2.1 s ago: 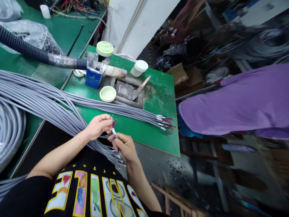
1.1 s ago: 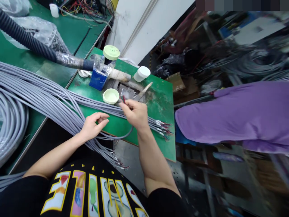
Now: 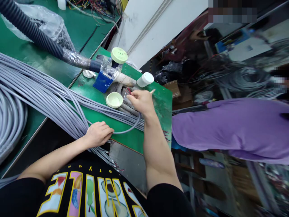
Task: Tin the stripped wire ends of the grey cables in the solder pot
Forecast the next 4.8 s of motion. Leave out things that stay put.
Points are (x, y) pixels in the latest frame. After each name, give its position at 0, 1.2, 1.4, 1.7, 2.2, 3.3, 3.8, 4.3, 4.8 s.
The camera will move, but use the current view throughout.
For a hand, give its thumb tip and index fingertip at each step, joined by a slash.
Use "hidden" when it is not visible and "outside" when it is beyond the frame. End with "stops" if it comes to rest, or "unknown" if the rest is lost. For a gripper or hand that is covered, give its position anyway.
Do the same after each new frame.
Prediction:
grey cable with stripped wire ends: (131, 129) (130, 126) (135, 130) (138, 147) (136, 161) (135, 154) (134, 159) (124, 157) (126, 156)
left hand: (112, 133)/(112, 132) (113, 131)/(114, 131) (113, 131)/(114, 131) (118, 130)/(118, 130) (136, 131)/(132, 129) (137, 136)/(137, 140) (141, 150)/(138, 150) (129, 141)/(127, 143) (128, 141)/(127, 143)
right hand: (126, 96)/(129, 102) (133, 100)/(135, 104) (137, 101)/(141, 107) (141, 115)/(143, 127) (136, 130)/(135, 141) (147, 135)/(142, 135) (140, 131)/(137, 135) (167, 122)/(163, 127) (128, 128)/(125, 133)

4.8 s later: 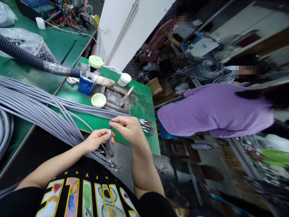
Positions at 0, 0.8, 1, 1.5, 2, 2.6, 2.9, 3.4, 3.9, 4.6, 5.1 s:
grey cable with stripped wire ends: (112, 149) (119, 143) (119, 143) (120, 149) (113, 144) (133, 119) (129, 103) (122, 97) (119, 98) (131, 94) (120, 96)
left hand: (112, 134)/(114, 137) (116, 131)/(116, 130) (118, 131)/(118, 130) (119, 134)/(118, 136) (107, 125)/(108, 126) (99, 130)/(103, 129) (95, 126)/(98, 127) (97, 128)/(99, 129) (97, 129)/(99, 130) (97, 129)/(99, 130) (97, 127)/(98, 126)
right hand: (110, 122)/(109, 128) (111, 119)/(112, 121) (115, 118)/(114, 122) (118, 125)/(115, 130) (115, 132)/(110, 128) (120, 101)/(117, 100) (112, 89)/(111, 91) (103, 89)/(103, 91) (101, 90)/(102, 92) (117, 85)/(116, 87) (125, 85)/(123, 87)

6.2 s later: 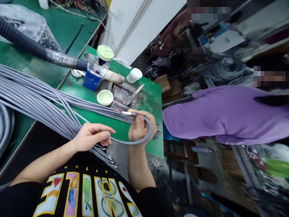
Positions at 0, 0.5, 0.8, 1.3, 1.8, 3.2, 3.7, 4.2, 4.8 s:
grey cable with stripped wire ends: (147, 136) (131, 148) (130, 148) (131, 150) (118, 164) hidden hidden hidden hidden
steel flask: hidden hidden hidden hidden hidden hidden hidden (52, 132) (54, 176)
left hand: (111, 133)/(114, 134) (118, 136)/(118, 133) (118, 137)/(119, 132) (116, 137)/(117, 133) (111, 131)/(109, 139) unknown
right hand: (139, 115)/(135, 112) (125, 130)/(123, 128) (124, 129)/(121, 128) (123, 131)/(122, 129) (111, 148)/(108, 147) unknown

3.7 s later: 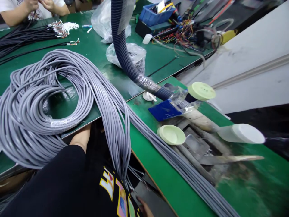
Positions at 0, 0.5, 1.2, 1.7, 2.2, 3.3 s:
steel flask: hidden (99, 124) (93, 159) outside hidden outside

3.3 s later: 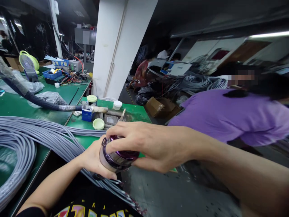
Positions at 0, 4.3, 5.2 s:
steel flask: (108, 160) (115, 160) (98, 159)
purple and steel flask lid: (123, 152) (157, 137) (116, 144)
left hand: (117, 182)/(119, 143) (108, 199)/(117, 135) (103, 177)/(116, 143)
right hand: (128, 157)/(110, 157) (182, 152)/(145, 120) (119, 155)/(101, 144)

